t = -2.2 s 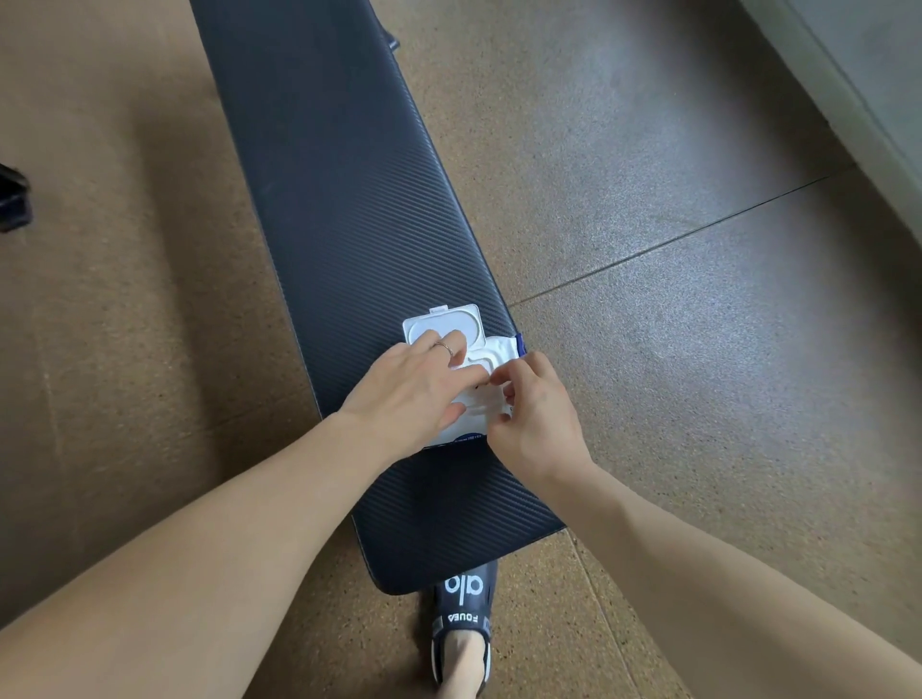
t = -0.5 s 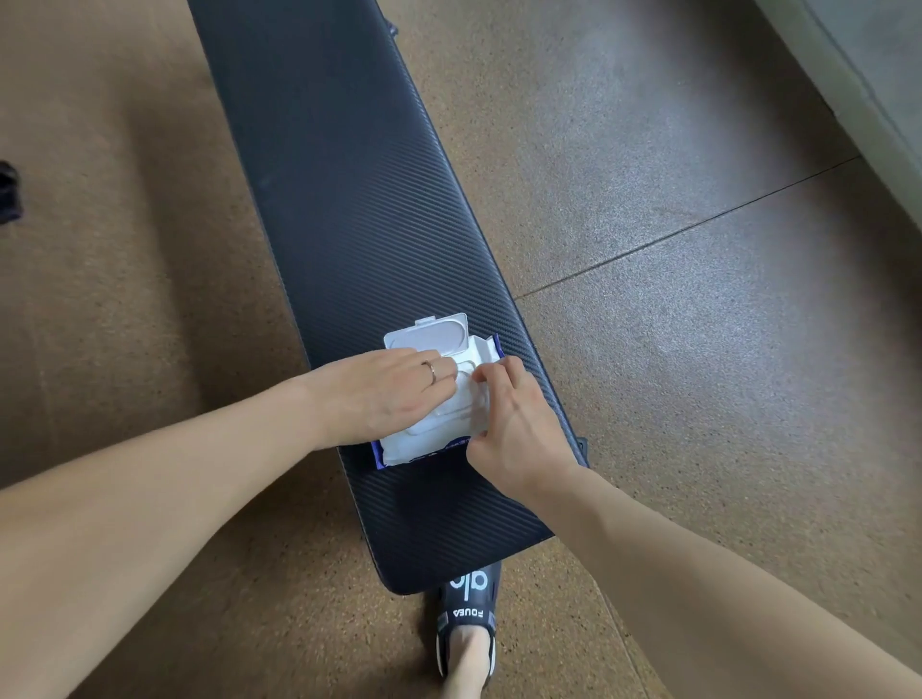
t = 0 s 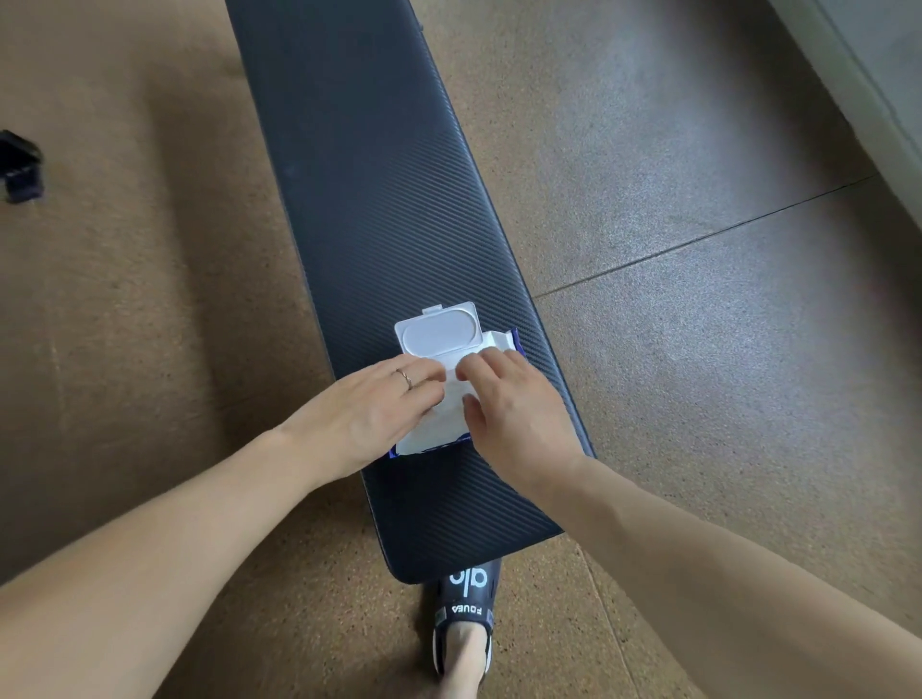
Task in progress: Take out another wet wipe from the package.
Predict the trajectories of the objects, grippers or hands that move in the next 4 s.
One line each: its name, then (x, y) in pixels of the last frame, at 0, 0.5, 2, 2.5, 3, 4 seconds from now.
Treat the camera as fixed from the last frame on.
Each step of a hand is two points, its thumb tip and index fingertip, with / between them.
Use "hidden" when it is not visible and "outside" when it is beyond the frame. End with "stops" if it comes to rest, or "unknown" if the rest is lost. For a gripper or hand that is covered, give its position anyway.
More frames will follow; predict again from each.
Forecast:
white wet wipe: hidden hidden hidden hidden (472, 369) (574, 395)
left hand: (424, 409)/(430, 406) (399, 409)/(425, 399) (446, 380)/(448, 378) (439, 381)/(433, 384) (423, 349)/(423, 346) (457, 378)/(421, 277)
right hand: (477, 397)/(471, 388) (479, 404)/(449, 383) (499, 396)/(488, 377) (466, 395)/(462, 372) (480, 364)/(486, 377) (597, 364)/(601, 351)

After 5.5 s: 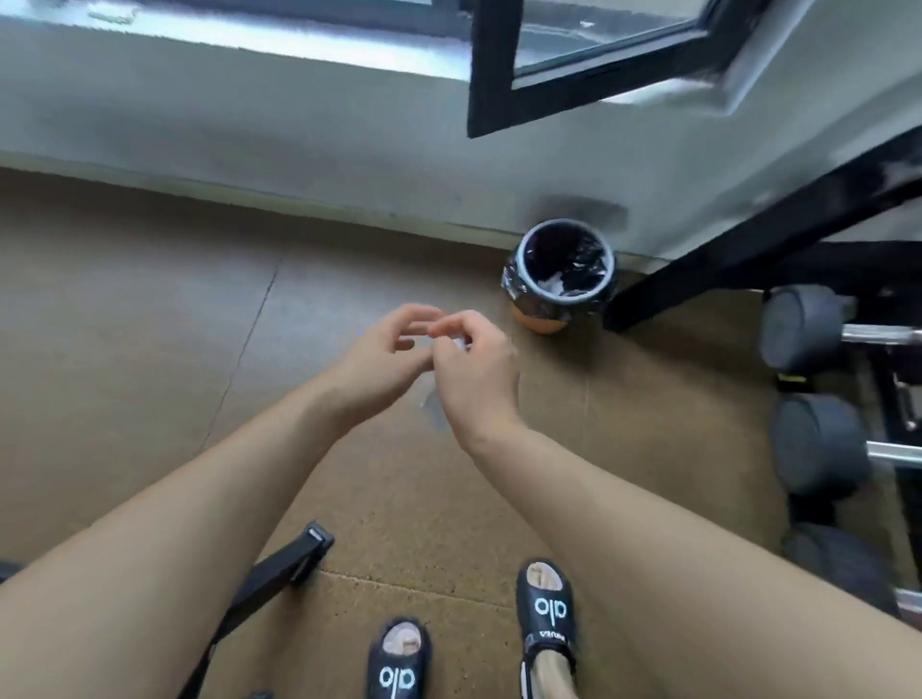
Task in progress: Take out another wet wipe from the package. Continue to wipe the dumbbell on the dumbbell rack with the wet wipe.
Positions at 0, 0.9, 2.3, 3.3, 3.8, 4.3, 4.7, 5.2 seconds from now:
white wet wipe: (436, 386) outside hidden outside outside outside outside outside
left hand: (447, 348)/(448, 324) outside unknown
right hand: (447, 345)/(429, 334) outside unknown

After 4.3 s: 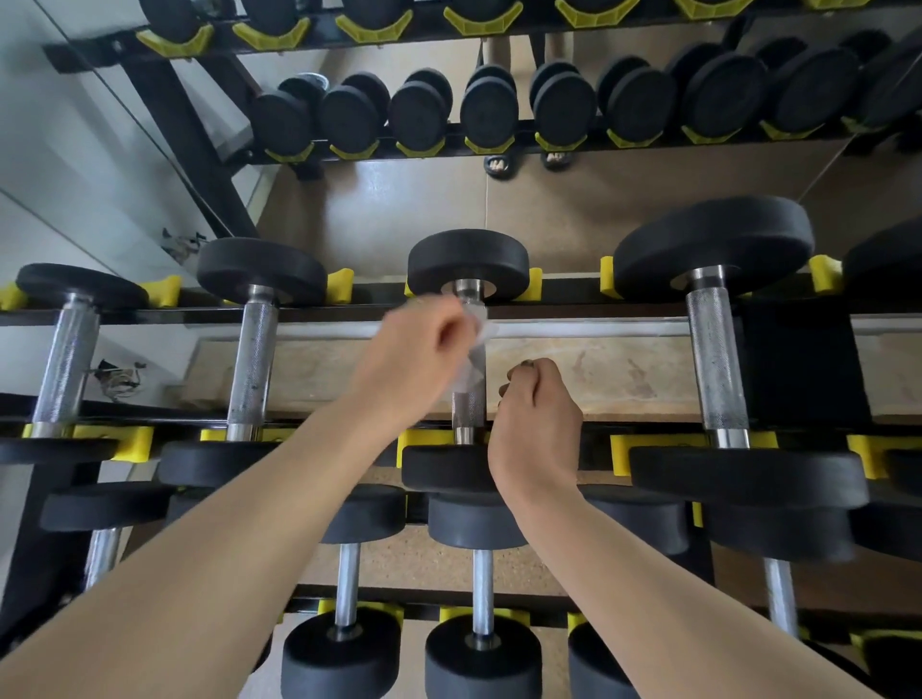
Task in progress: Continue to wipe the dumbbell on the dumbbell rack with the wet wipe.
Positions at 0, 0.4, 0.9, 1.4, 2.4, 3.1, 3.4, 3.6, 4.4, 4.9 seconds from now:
white wet wipe: (473, 346) (466, 408) (465, 370) (459, 365) (463, 355) (467, 359) (463, 335) (459, 397) (463, 370) (456, 394)
left hand: (468, 320)/(457, 354) (462, 415)/(425, 443) (422, 362)/(435, 363) (415, 377)/(443, 382) (407, 388)/(442, 405) (406, 395)/(442, 413) stops
right hand: (535, 362)/(505, 380) (532, 366)/(505, 383) (464, 380)/(458, 353) (467, 345)/(456, 332) (438, 360)/(455, 349) (465, 361)/(473, 362) (474, 326)/(474, 333) (476, 406)/(479, 409) (471, 341)/(472, 348) (466, 394)/(464, 394)

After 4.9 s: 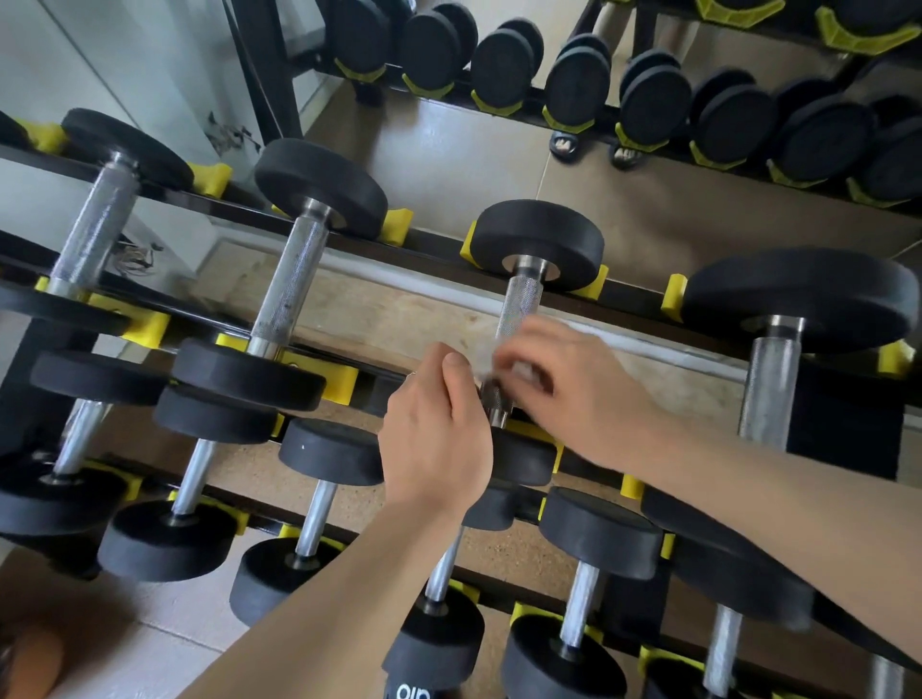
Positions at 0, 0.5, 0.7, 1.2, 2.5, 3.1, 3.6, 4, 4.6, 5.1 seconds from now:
white wet wipe: (493, 370) (516, 347) (520, 333) (520, 309) (512, 331) (505, 394) (507, 323) (504, 385) (517, 299) (497, 372)
right hand: (502, 373)/(500, 373) (495, 353)/(499, 325) (508, 340)/(519, 319) (521, 310)/(520, 313) (511, 342)/(504, 339) (504, 396)/(485, 396) (508, 320)/(497, 316) (500, 351)/(488, 356) (523, 297)/(511, 301) (509, 351)/(494, 356)

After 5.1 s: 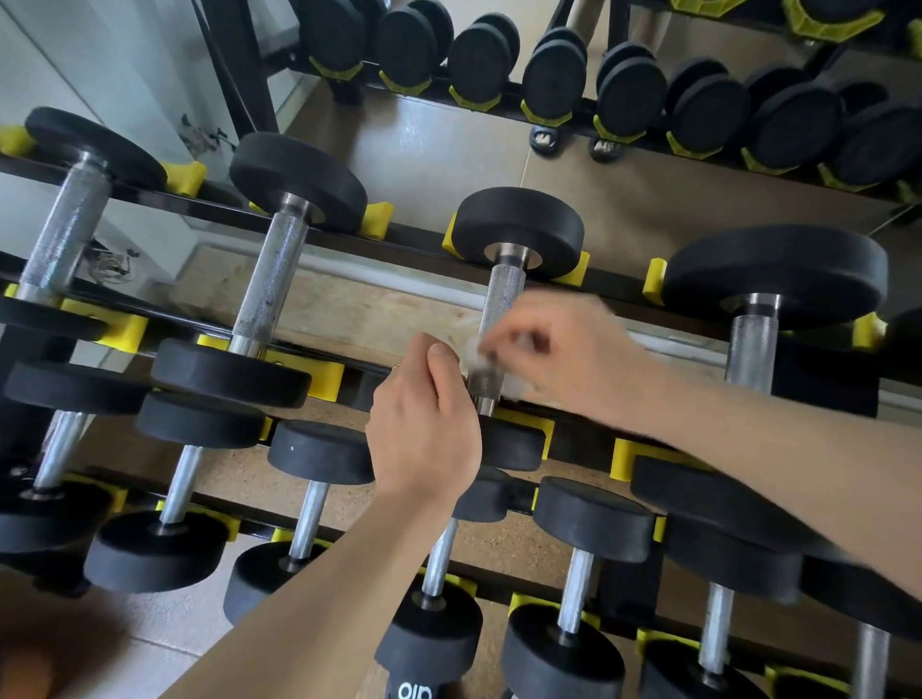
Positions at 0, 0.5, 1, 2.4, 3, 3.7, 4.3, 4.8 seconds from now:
white wet wipe: (483, 360) (492, 381) hidden (767, 424) (762, 372) (765, 374) (764, 389) (772, 349)
left hand: (429, 352)/(457, 378) (429, 350)/(452, 375) (439, 347)/(455, 362) (787, 226)/(761, 251) (780, 225)/(760, 253) (775, 230)/(763, 259) (777, 226)/(760, 257) (775, 228)/(757, 251)
right hand: (494, 339)/(479, 344) (470, 383)/(462, 398) (478, 378)/(461, 386) (785, 429)/(750, 420) (771, 378)/(757, 371) (772, 380)/(759, 373) (780, 383)/(766, 384) (785, 352)/(773, 344)

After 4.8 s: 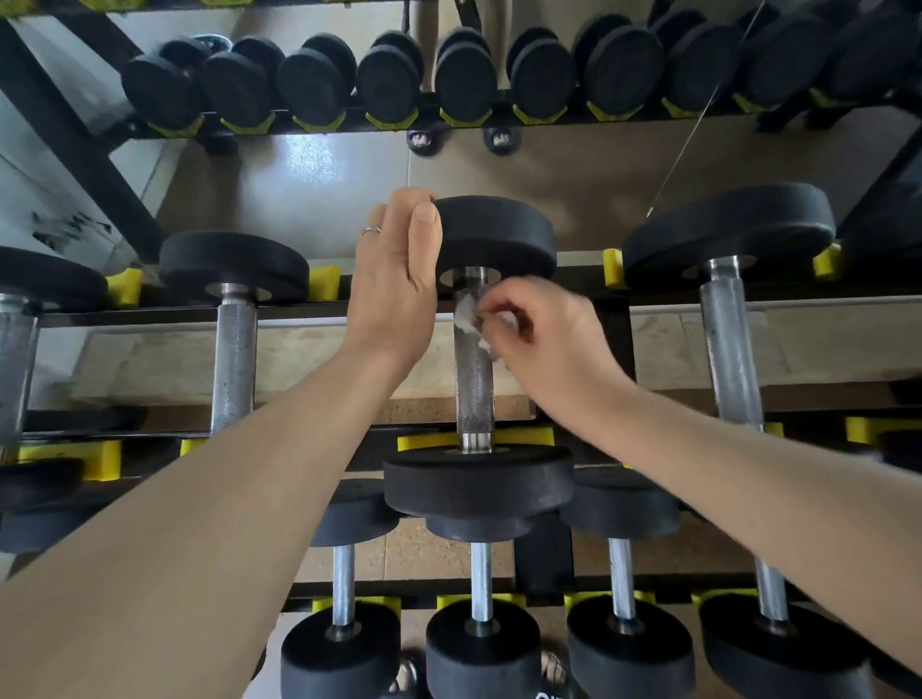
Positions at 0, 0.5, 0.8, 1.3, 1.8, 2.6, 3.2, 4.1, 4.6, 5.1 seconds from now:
white wet wipe: (473, 320) (472, 376) (482, 315) (490, 342) (457, 384) (474, 346) (469, 344) (454, 308) (499, 423) (483, 412)
left hand: (420, 210)/(439, 231) (417, 211)/(435, 230) (416, 210)/(435, 229) (417, 211)/(437, 230) (413, 210)/(432, 230) (487, 337)/(469, 334) (477, 328)/(449, 361) (450, 286)/(442, 307) (501, 423)/(475, 433) (470, 395)/(436, 421)
right hand: (485, 320)/(472, 315) (480, 385)/(466, 380) (496, 306)/(486, 301) (499, 347)/(490, 347) (468, 389)/(454, 399) (490, 329)/(474, 318) (559, 355)/(513, 375) (555, 371)/(517, 389) stops

